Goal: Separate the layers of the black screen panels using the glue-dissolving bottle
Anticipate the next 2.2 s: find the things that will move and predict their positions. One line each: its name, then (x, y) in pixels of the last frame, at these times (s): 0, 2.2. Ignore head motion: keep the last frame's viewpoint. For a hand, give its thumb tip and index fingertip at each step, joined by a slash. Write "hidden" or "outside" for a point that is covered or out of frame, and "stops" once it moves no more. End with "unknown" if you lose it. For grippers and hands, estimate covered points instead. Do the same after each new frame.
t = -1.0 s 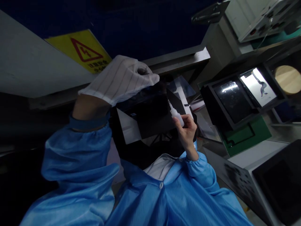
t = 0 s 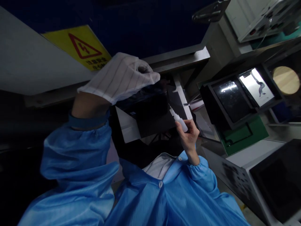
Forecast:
small white squeeze bottle with needle tip: (180, 122) (187, 101)
right hand: (176, 122)/(178, 125) (186, 113)/(189, 117)

